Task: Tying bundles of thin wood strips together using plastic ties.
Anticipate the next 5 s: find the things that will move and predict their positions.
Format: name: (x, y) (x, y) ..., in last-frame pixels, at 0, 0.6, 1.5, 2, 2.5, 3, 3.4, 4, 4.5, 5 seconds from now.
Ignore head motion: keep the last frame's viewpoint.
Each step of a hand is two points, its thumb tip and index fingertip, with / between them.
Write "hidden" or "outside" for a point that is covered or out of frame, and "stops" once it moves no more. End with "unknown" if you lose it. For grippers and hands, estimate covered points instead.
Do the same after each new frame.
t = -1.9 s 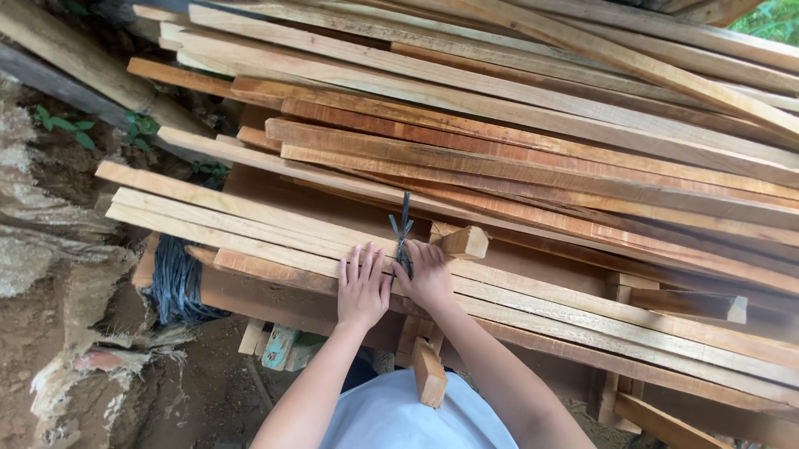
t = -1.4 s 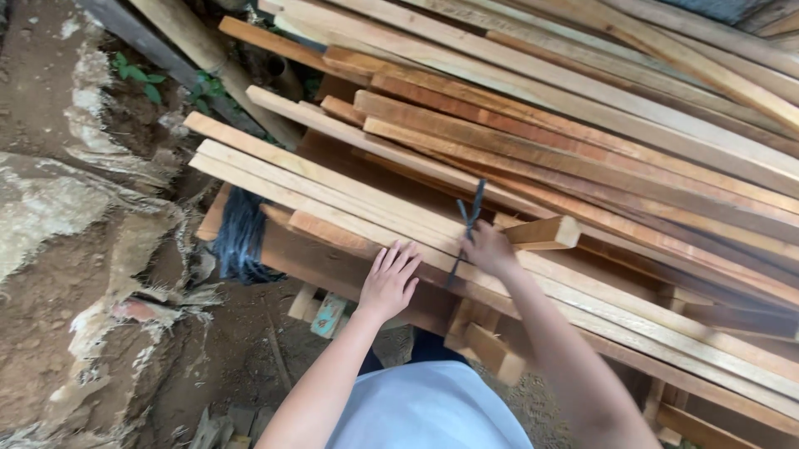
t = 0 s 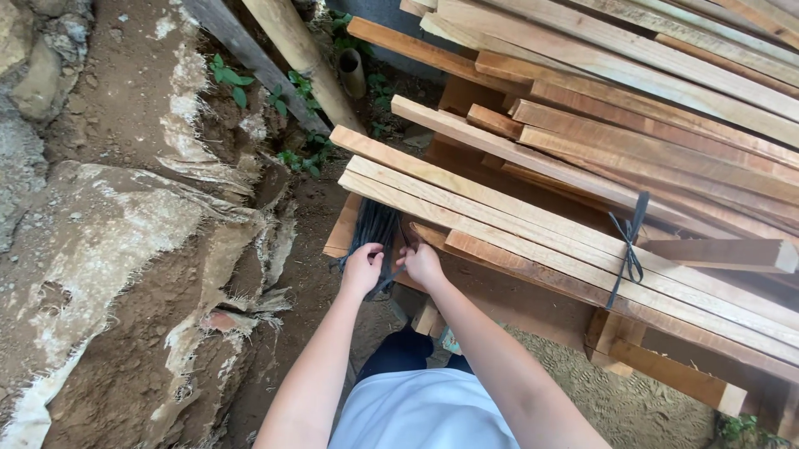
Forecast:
black plastic tie: hidden (430, 246) (679, 293) (694, 316) (698, 320) (725, 328) outside outside outside outside
left hand: (380, 256)/(382, 249) (419, 264)/(422, 260) (616, 318)/(605, 296) (609, 323)/(606, 295) (610, 324)/(607, 294) (683, 323)/(650, 298) (784, 400)/(791, 349) (763, 392)/(798, 349) (762, 391)/(791, 346) (777, 395)/outside
right hand: (405, 251)/(401, 251) (463, 273)/(458, 274) (698, 317)/(695, 315) (702, 335)/(702, 330) (703, 336)/(704, 329) (737, 343)/(723, 342) outside outside outside outside

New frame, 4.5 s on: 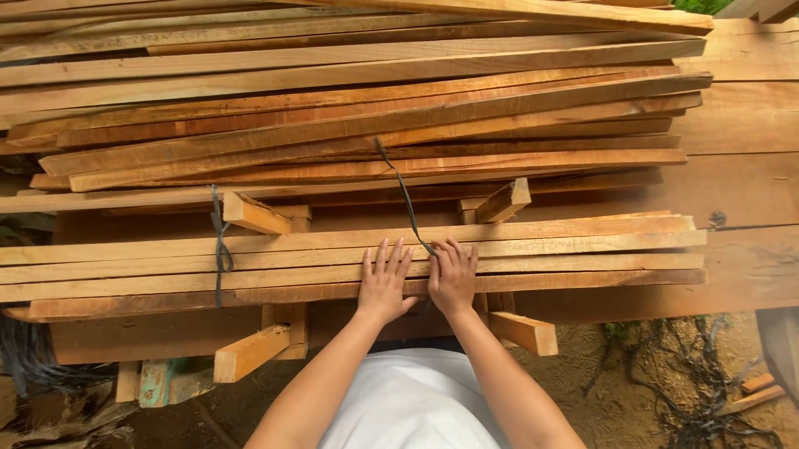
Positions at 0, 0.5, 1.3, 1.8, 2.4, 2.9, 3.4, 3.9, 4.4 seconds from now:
black plastic tie: (423, 244) (429, 240) (422, 234) (423, 241) (419, 245) (404, 250) (402, 264) (435, 251) (398, 324)
left hand: (414, 301)/(410, 250) (413, 302)/(415, 240) (414, 298)/(417, 245) (415, 297)/(416, 240) (417, 305)/(413, 248) (412, 260)/(407, 222) (378, 223)/(387, 229) (408, 265)/(413, 264) (385, 239)/(386, 231)
right hand: (430, 258)/(431, 257) (433, 254)/(434, 251) (419, 235)/(421, 233) (409, 222)/(416, 233) (413, 218)/(413, 219) (428, 234)/(418, 230) (401, 275)/(397, 269) (430, 255)/(419, 258) (407, 314)/(410, 319)

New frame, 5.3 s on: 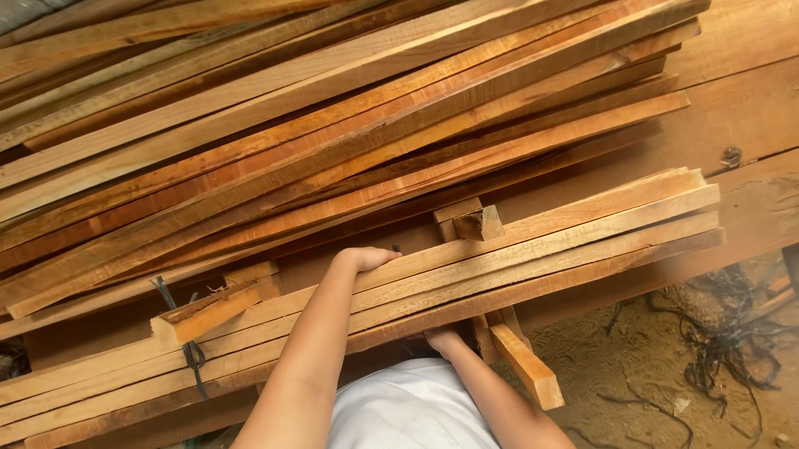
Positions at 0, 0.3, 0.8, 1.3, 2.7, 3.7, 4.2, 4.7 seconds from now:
black plastic tie: (397, 249) (401, 248) (402, 252) (403, 256) (415, 259) (448, 369) (430, 276) (415, 266)
left hand: (407, 260)/(387, 268) (403, 256)/(387, 261) (401, 258)/(386, 264) (398, 256)/(399, 259) (407, 264)/(412, 259) (406, 253)/(403, 264) (405, 241)/(404, 261) (403, 238)/(407, 247)
right hand: (409, 311)/(416, 312) (412, 311)/(416, 314) (418, 318)/(417, 321) (416, 326)/(413, 330) (412, 273)/(409, 268) (473, 424)/(468, 437) (417, 223)/(410, 240) (420, 226)/(414, 225)

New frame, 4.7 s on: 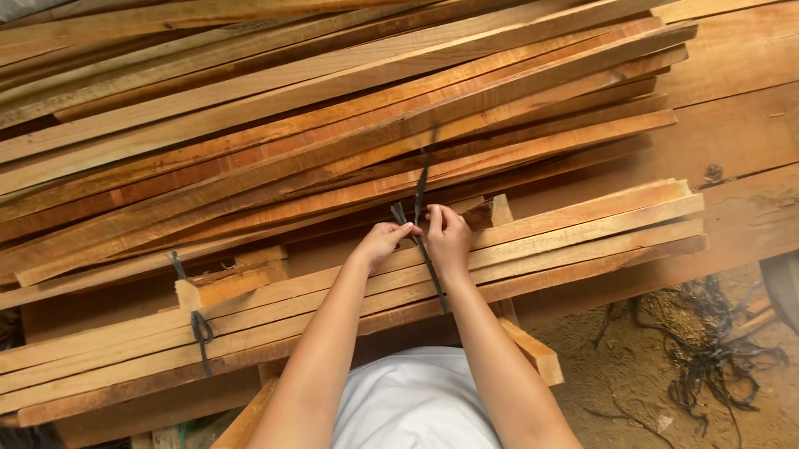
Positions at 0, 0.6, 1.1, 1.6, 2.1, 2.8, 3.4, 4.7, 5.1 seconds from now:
black plastic tie: (424, 249) (418, 226) (409, 223) (415, 225) (411, 228) (417, 235) (411, 232) (425, 237) (425, 241)
left hand: (413, 223)/(417, 233) (419, 225)/(421, 227) (402, 213)/(400, 209) (415, 224)/(415, 235) (414, 231)/(414, 230) (416, 225)/(414, 236) (407, 215)/(413, 225) (427, 227)/(426, 235) (422, 222)/(425, 226)
right hand: (432, 210)/(425, 210) (422, 236)/(421, 233) (415, 234)/(416, 238) (421, 225)/(421, 237) (415, 237)/(421, 228) (423, 243)/(419, 247) (418, 235)/(410, 231) (426, 249)/(429, 260) (424, 251)/(427, 259)

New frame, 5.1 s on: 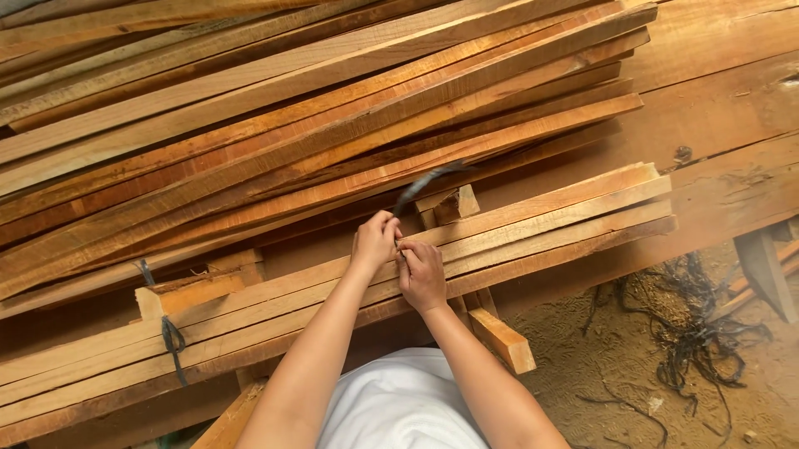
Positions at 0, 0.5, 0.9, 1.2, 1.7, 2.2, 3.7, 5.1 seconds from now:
black plastic tie: (398, 242) (405, 229) (397, 237) (397, 241) (400, 233) (393, 237) (402, 233) (393, 221)
left hand: (395, 223)/(399, 226) (397, 213)/(404, 225) (391, 213)/(397, 220) (390, 216)/(397, 223) (400, 230)/(401, 233) (392, 228)/(400, 238) (408, 238)/(404, 233) (385, 220)/(397, 218)
right hand: (396, 253)/(399, 261) (403, 237)/(403, 253) (394, 246)/(393, 258) (393, 251)/(394, 263) (392, 251)/(395, 263) (391, 253)/(393, 264) (392, 251)/(389, 250) (388, 226)/(389, 234)

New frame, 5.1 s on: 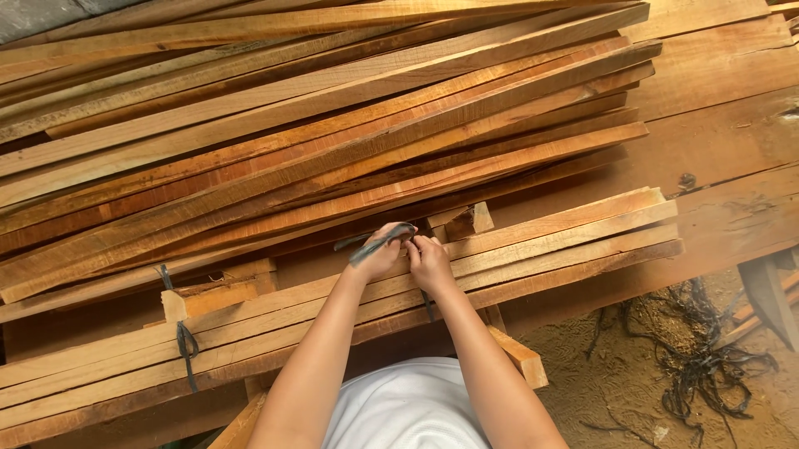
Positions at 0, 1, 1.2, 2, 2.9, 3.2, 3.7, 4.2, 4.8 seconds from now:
black plastic tie: (411, 237) (410, 241) (411, 245) (410, 241) (412, 248) (412, 249) (407, 248) (411, 258) (412, 252)
left hand: (403, 236)/(415, 234) (401, 251)/(406, 247) (403, 249)/(407, 242) (409, 252)/(409, 249) (410, 246)/(410, 243) (404, 242)/(406, 240) (402, 242)/(403, 240) (402, 234)/(400, 234) (414, 235)/(412, 235)
right hand: (406, 243)/(406, 250) (406, 246)/(407, 246) (409, 241)/(409, 249) (412, 253)/(404, 243) (416, 255)/(413, 242) (415, 255)/(410, 242) (409, 252)/(402, 250) (416, 268)/(414, 264) (408, 263)/(419, 262)

